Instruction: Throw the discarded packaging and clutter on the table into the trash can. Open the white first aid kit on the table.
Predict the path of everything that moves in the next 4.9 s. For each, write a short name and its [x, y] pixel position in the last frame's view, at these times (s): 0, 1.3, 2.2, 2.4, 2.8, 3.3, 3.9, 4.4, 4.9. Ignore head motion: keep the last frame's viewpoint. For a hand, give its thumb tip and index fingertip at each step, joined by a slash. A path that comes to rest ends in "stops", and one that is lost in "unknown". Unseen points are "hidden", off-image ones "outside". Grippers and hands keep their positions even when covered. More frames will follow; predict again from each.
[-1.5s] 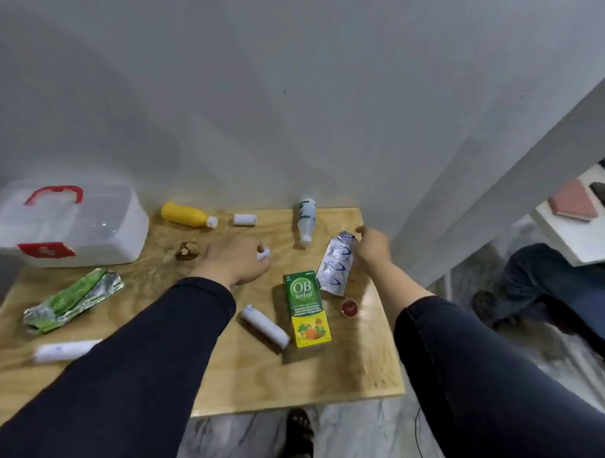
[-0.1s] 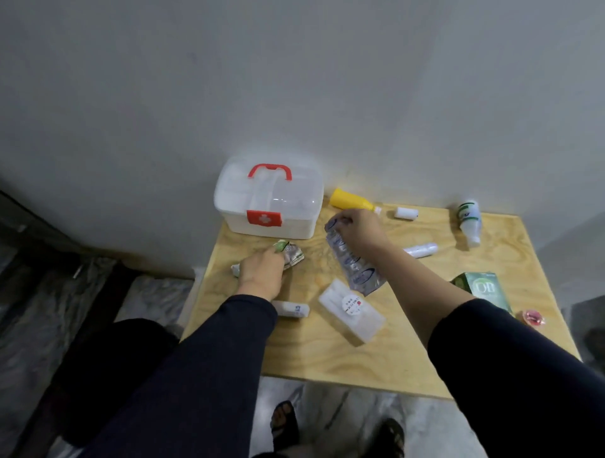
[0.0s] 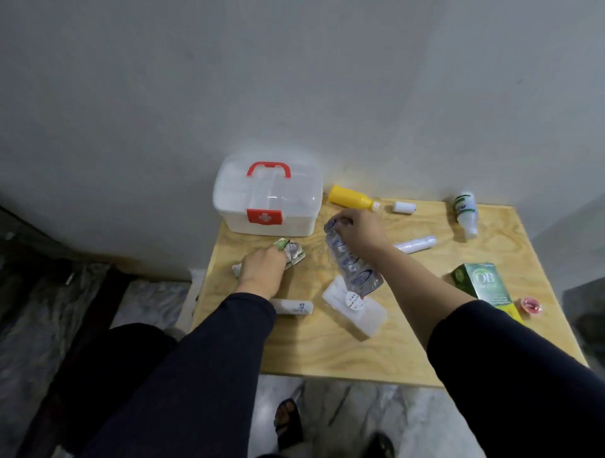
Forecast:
silver blister pack: [352, 260] [23, 420] hidden hidden hidden hidden hidden hidden hidden
green foil wrapper: [280, 253] outside hidden hidden hidden hidden hidden hidden hidden
first aid kit lid with red handle: [268, 184] [268, 184] [268, 184] [268, 184] [268, 184] [268, 184] [269, 183] [273, 191] [273, 171]
left hand: [270, 263]/[279, 260] outside [47, 398]/[51, 396] [22, 375]/[27, 365] [37, 304]/[45, 285] [209, 222]/[218, 185] [231, 204]/[247, 166] [235, 208]/[255, 173] [239, 169]/[247, 139]
right hand: [344, 222]/[330, 224] [17, 366]/[8, 378] [79, 380]/[84, 369] [49, 365]/[60, 347] [79, 286]/[93, 261] [270, 227]/[270, 199] [275, 226]/[268, 185] [283, 237]/[278, 218] [292, 199]/[313, 156]

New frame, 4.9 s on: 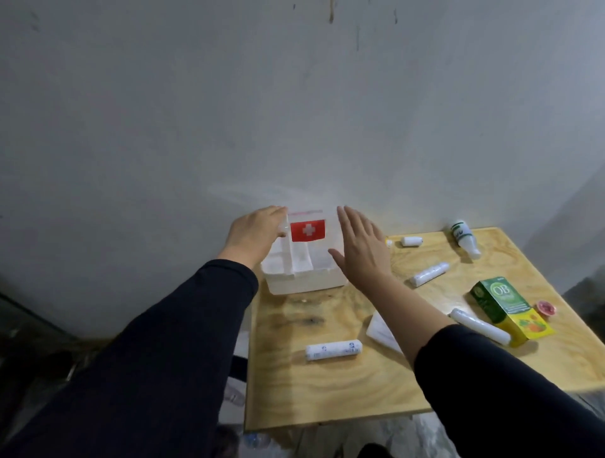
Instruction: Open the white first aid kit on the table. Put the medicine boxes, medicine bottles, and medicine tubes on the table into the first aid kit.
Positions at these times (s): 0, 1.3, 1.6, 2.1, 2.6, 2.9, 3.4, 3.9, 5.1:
first aid kit lid with red handle: [307, 225] [304, 199] stops
green and yellow medicine box: [510, 309] [510, 309] [510, 309] [510, 305] [503, 273] [444, 239] [355, 238] [323, 255] [325, 265]
left hand: [282, 227]/[284, 202] [333, 211]/[343, 198] [410, 280]/[415, 271] [470, 305]/[466, 296] [475, 285]/[467, 278] [419, 264]/[409, 254] [317, 277]/[298, 259] [311, 276]/[294, 257] [309, 278]/[292, 254]
right hand: [330, 246]/[342, 208] [376, 258]/[385, 244] [463, 306]/[468, 297] [520, 331]/[540, 321] [530, 300]/[543, 271] [471, 261]/[478, 229] [362, 248]/[370, 209] [330, 253]/[331, 238] [399, 353]/[405, 319]

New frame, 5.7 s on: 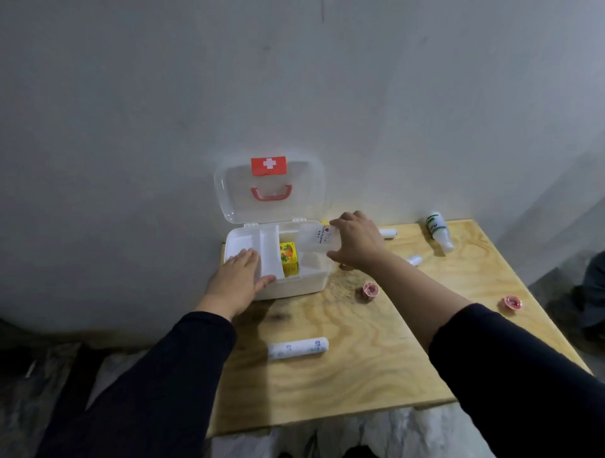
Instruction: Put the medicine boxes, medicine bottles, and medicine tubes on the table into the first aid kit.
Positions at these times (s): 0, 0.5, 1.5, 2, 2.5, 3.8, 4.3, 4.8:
clear plastic case: [320, 237] [292, 245] [289, 251] stops
yellow bottle: [342, 232] [342, 232] [342, 232] [343, 225] [323, 210] [310, 238] stops
white bottle with green label: [439, 230] [439, 230] [439, 230] [439, 230] [439, 230] [439, 222] [430, 228] [442, 212]
left hand: [274, 274]/[257, 250] [273, 273]/[257, 245] [276, 262]/[260, 238] [278, 259]/[261, 238] [277, 267]/[263, 240] [407, 237]/[399, 231] [424, 240]/[413, 236] [432, 232]/[418, 228]
right hand: [328, 249]/[331, 223] [295, 256]/[297, 231] [363, 237]/[359, 225] [359, 211]/[356, 207] [330, 183]/[331, 171] [441, 227]/[439, 222] [435, 234]/[444, 226] [449, 207]/[453, 201]

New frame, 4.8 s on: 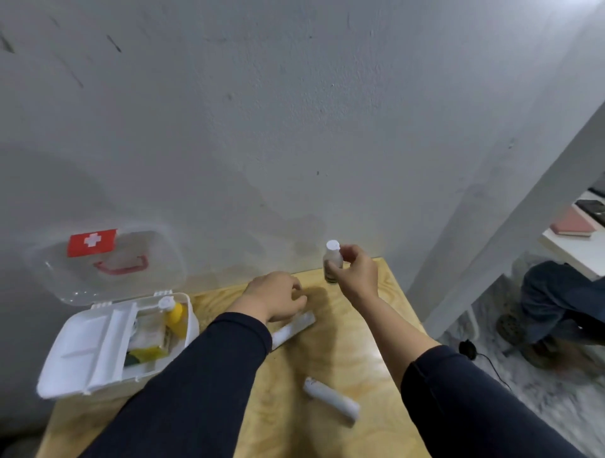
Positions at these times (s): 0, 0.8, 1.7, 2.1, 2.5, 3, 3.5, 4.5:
white bottle with green label: [333, 262] [160, 322] [171, 333] stops
long white wrapped roll: [332, 399] [332, 399] [332, 399] [332, 399] [316, 391] [289, 368] [291, 358] [119, 341]
long white wrapped roll: [292, 329] [292, 329] [292, 329] [292, 329] [292, 329] [292, 329] [288, 346] [115, 331]
left hand: [306, 294]/[300, 286] [138, 364]/[134, 327] [151, 328]/[152, 296] [229, 345]/[236, 317] [278, 380]/[272, 357] [256, 395]/[247, 371] [248, 396]/[239, 373] [100, 383]/[89, 349]
right hand: [329, 261]/[337, 251] [142, 323]/[159, 304] [182, 326]/[186, 300] [274, 336]/[267, 313] [306, 387]/[320, 379] [298, 363]/[285, 347] [296, 356]/[287, 334] [105, 352]/[125, 312]

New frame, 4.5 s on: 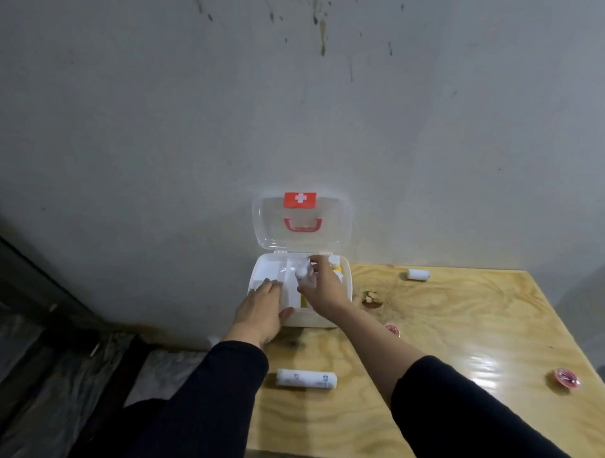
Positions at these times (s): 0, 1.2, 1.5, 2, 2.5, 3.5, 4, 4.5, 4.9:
long white wrapped roll: [307, 278] hidden hidden [316, 298] stops
long white wrapped roll: [303, 270] hidden hidden [308, 287] stops
white roll with blue print: [306, 380] [306, 380] hidden hidden hidden [280, 368] [292, 285] hidden hidden
short white roll: [418, 275] [418, 275] [418, 275] [414, 275] [403, 308] [285, 367] [276, 317] [269, 274] hidden
left hand: [292, 305]/[281, 280] [373, 276]/[370, 260] [400, 278]/[395, 265] [400, 279]/[393, 268] [392, 321]/[390, 307] [242, 379]/[244, 361] [264, 305]/[254, 274] [278, 305]/[263, 275] [263, 287]/[259, 260]
right hand: [300, 283]/[310, 258] [391, 272]/[390, 259] [419, 267]/[417, 258] [423, 278]/[408, 271] [401, 309]/[396, 299] [286, 369]/[286, 359] [297, 271]/[295, 271] [266, 276]/[272, 259] [269, 273]/[275, 261]

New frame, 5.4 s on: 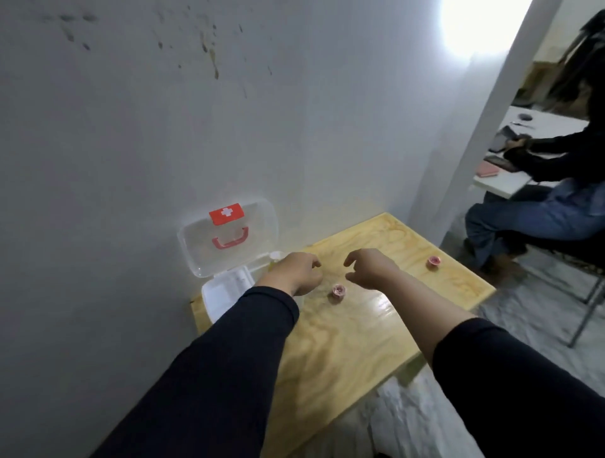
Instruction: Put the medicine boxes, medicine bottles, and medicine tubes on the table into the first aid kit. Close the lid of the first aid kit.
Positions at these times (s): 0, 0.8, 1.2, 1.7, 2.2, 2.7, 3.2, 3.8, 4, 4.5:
small red cup: [433, 263] [432, 258] hidden hidden hidden [251, 265] [214, 288] [226, 290] stops
small red cup: [337, 292] hidden hidden [339, 290] [325, 259] hidden hidden [214, 290] [214, 290] hidden
left hand: [323, 273]/[319, 264] [397, 259]/[389, 255] [383, 261]/[374, 258] [332, 271]/[333, 274] [315, 262]/[312, 260] [256, 309]/[226, 280] [240, 316]/[213, 288] [240, 316]/[214, 292] [241, 315]/[215, 288] [216, 272]/[191, 253]
right hand: [346, 273]/[344, 265] [436, 256]/[424, 251] [417, 259]/[403, 259] [342, 283]/[333, 281] [327, 257]/[320, 258] [249, 265]/[240, 260] [215, 289]/[207, 286] [227, 292]/[218, 284] [226, 294]/[218, 286] [239, 247]/[229, 236]

